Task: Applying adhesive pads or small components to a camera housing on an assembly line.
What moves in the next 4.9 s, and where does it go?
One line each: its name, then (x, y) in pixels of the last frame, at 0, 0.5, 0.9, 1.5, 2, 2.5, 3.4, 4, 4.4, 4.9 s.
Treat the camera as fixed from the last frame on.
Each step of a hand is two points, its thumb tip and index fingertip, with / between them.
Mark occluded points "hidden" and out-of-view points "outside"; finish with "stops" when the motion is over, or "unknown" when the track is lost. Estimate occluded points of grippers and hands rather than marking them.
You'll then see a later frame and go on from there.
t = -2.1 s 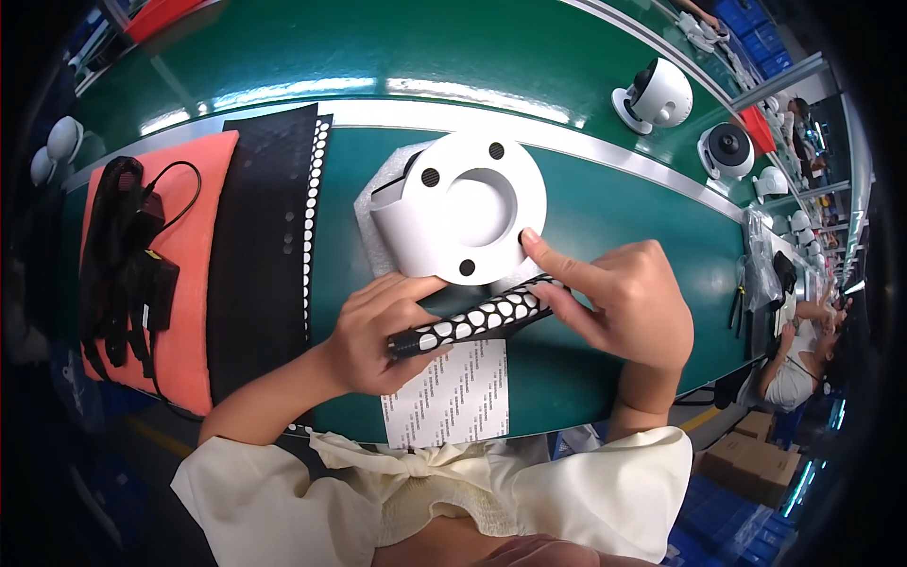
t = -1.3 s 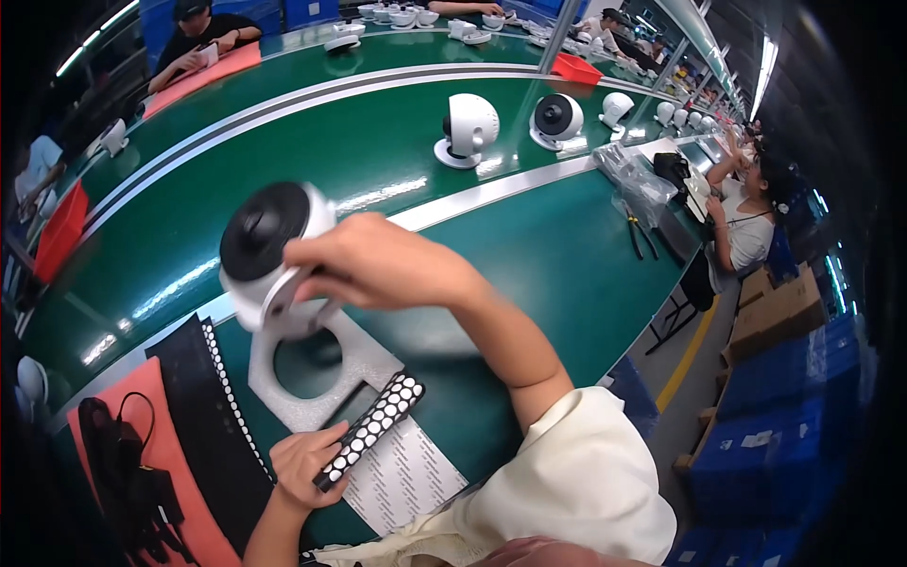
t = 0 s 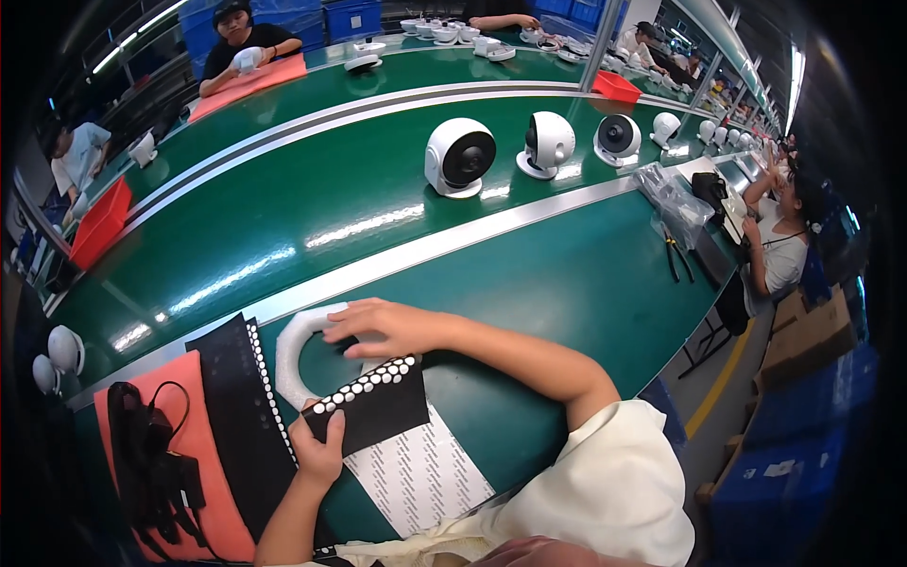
left hand: (340, 412)/(335, 414) (338, 415)/(330, 412) (335, 410)/(325, 420) (343, 415)/(332, 410) (353, 413)/(341, 406) (372, 404)/(355, 402) (345, 415)/(335, 407) stops
right hand: (354, 349)/(332, 334) (356, 337)/(345, 344) stops

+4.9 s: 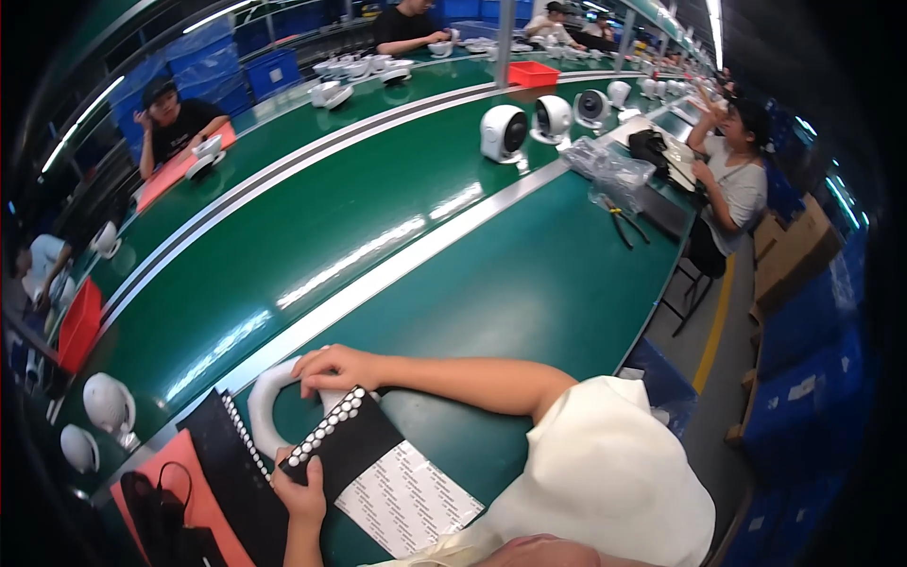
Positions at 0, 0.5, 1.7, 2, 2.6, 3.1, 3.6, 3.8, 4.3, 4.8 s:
white round device with black face: (108, 404) (108, 404) (108, 404) (108, 404) (108, 404) (108, 404) (108, 404) (108, 404) (108, 404) (158, 360)
black adhesive pad sheet with white backing: (335, 438) (339, 432) (358, 428) (352, 423) (344, 440) (347, 440) (355, 430) (355, 426) (334, 431) (329, 435)
left hand: (315, 459)/(304, 456) (318, 444)/(307, 444) (337, 440)/(317, 435) (332, 441)/(312, 435) (324, 452)/(314, 464) (326, 455)/(320, 470) (333, 445)/(323, 467) (333, 443)/(320, 453) (327, 437)/(309, 430) (320, 444)/(304, 436)
right hand: (310, 385)/(311, 395) (314, 380)/(310, 389) (386, 402)/(363, 383) (372, 402)/(364, 382) (375, 411)/(366, 381) (376, 415)/(365, 379) (381, 405)/(371, 369) (387, 400)/(377, 366) (331, 293)/(330, 301) (230, 359)/(214, 346)

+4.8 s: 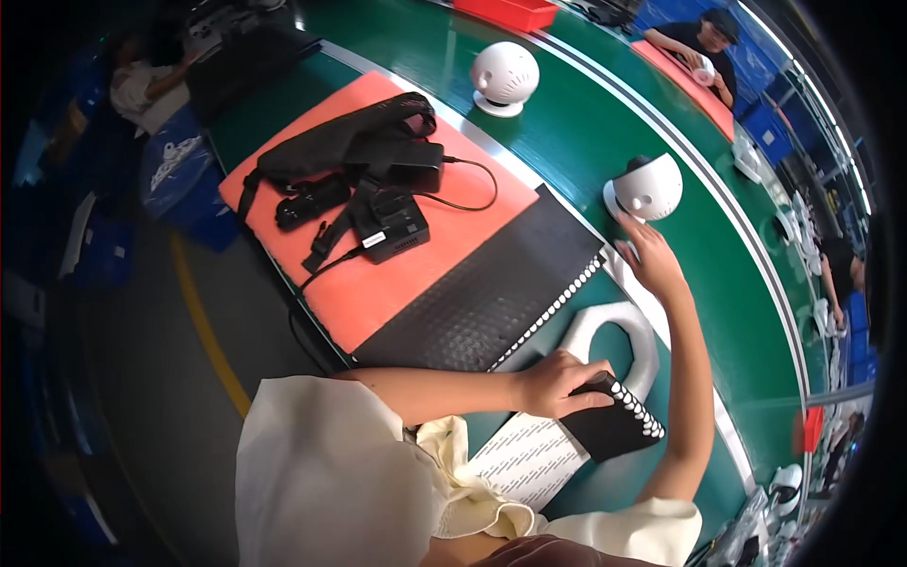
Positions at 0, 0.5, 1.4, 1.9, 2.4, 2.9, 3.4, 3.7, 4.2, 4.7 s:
white round device with black face: (645, 189) (676, 240) (640, 352) stops
small round black pad: hidden hidden hidden hidden hidden hidden (687, 284) (674, 285) (675, 289) (681, 334)
left hand: (603, 402)/(605, 381) (603, 399)/(600, 378) (575, 399)/(565, 378) (581, 394)/(578, 381) (584, 394)/(584, 383) (589, 389)/(588, 381) (591, 407)/(594, 392) stops
right hand: (618, 245)/(621, 219) (706, 247)/(693, 250) (635, 456)/(662, 422) (649, 438)/(663, 419) (652, 437)/(669, 427) (649, 444)/(660, 425) (674, 319)/(689, 288) (667, 325)/(679, 290) (668, 329)/(678, 296) (691, 337)/(690, 330)

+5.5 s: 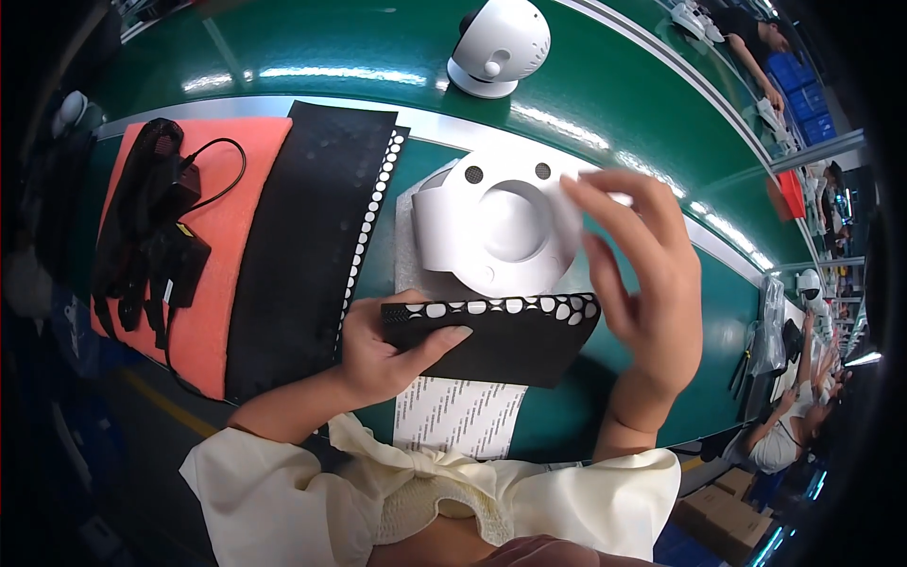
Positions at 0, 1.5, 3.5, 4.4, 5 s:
white round device with black face: (499, 223) (482, 222) (493, 221) (607, 75) (642, 107)
black adhesive pad sheet with white backing: (490, 330) (490, 350) (500, 342) (513, 376) (503, 347)
small round black pad: hidden (496, 273) (472, 268) hidden hidden
small round black pad: hidden (493, 208) (541, 263) hidden hidden
left hand: (459, 333)/(446, 328) (483, 369)/(468, 346) (475, 364)/(464, 340) (472, 395)/(482, 372) (471, 360)/(458, 341)
right hand: (585, 254)/(576, 202) (520, 269)/(503, 213) (589, 313)/(571, 232) (602, 151)/(594, 134) (604, 160)/(615, 163)

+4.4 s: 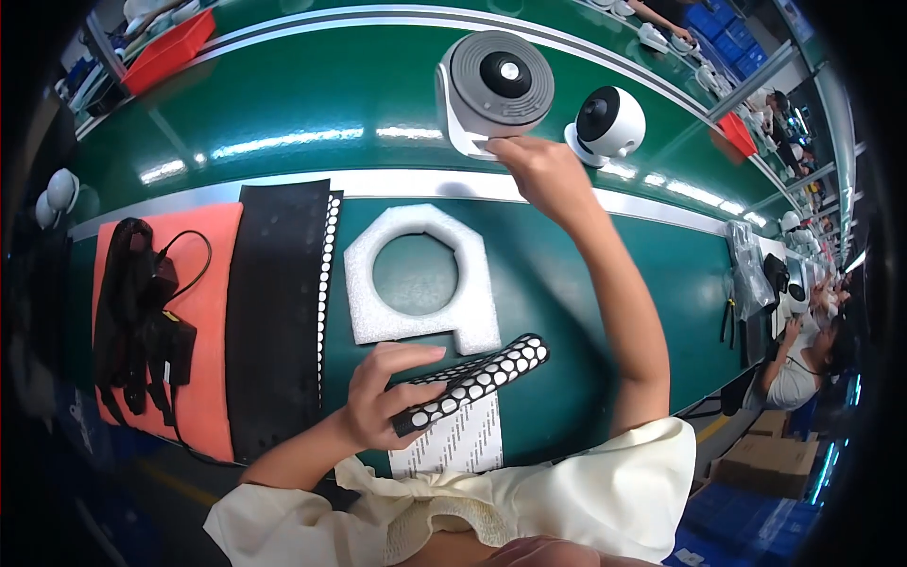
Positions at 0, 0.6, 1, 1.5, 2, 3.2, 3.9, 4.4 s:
white round device with black face: (493, 92) (547, 107) (570, 118) stops
black adhesive pad sheet with white backing: (471, 384) (456, 361) (416, 319) (415, 318) (422, 319) (420, 314) (414, 318) (421, 314)
left hand: (440, 410)/(440, 386) (432, 379)/(413, 365) (394, 319)/(388, 316) (391, 320)/(387, 320) (398, 319)/(390, 316) (397, 315)/(393, 305) (392, 317)/(389, 309) (400, 312)/(396, 302)
right hand: (509, 163)/(497, 150) (525, 168)/(538, 167) (469, 273)/(428, 255) (458, 316)/(458, 273) (461, 315)/(463, 269) outside (680, 542)/(566, 529) outside/(608, 544)

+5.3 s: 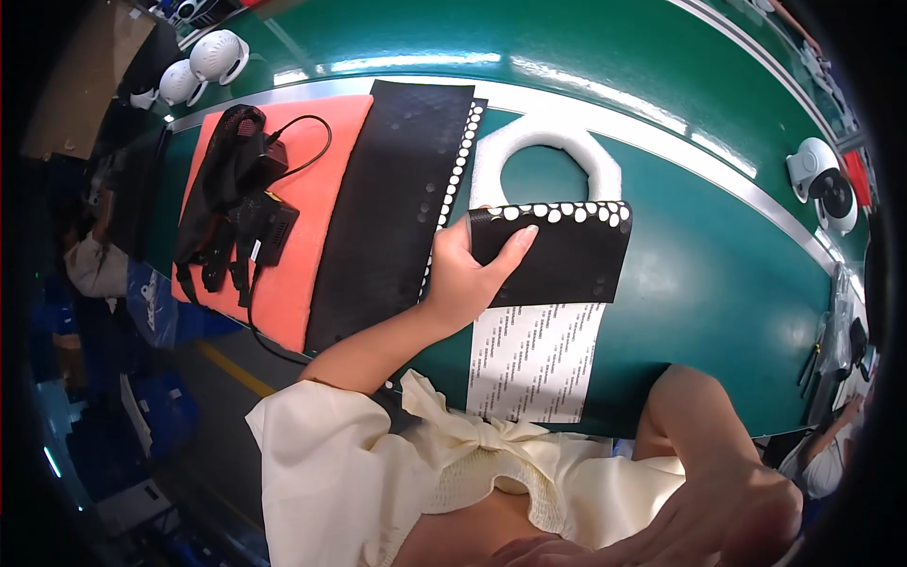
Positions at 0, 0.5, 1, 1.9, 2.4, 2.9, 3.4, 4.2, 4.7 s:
black adhesive pad sheet with white backing: (550, 244) (549, 234) (538, 246) (532, 239) (529, 237) (522, 245) (530, 233) stops
left hand: (527, 234)/(524, 225) (526, 238)/(522, 226) (517, 221)/(513, 230) (520, 215)/(519, 206) (514, 197)/(522, 198) (519, 205)/(522, 212) (511, 207)/(514, 202) (527, 227)/(511, 208) (526, 222)/(519, 215)
right hand: outside (513, 296)/(500, 273) (521, 222)/(509, 217) (542, 219)/(527, 202) (547, 197)/(532, 191) (540, 202)/(526, 197) (548, 184)/(532, 181) (539, 191)/(527, 182) (545, 189)/(540, 184)

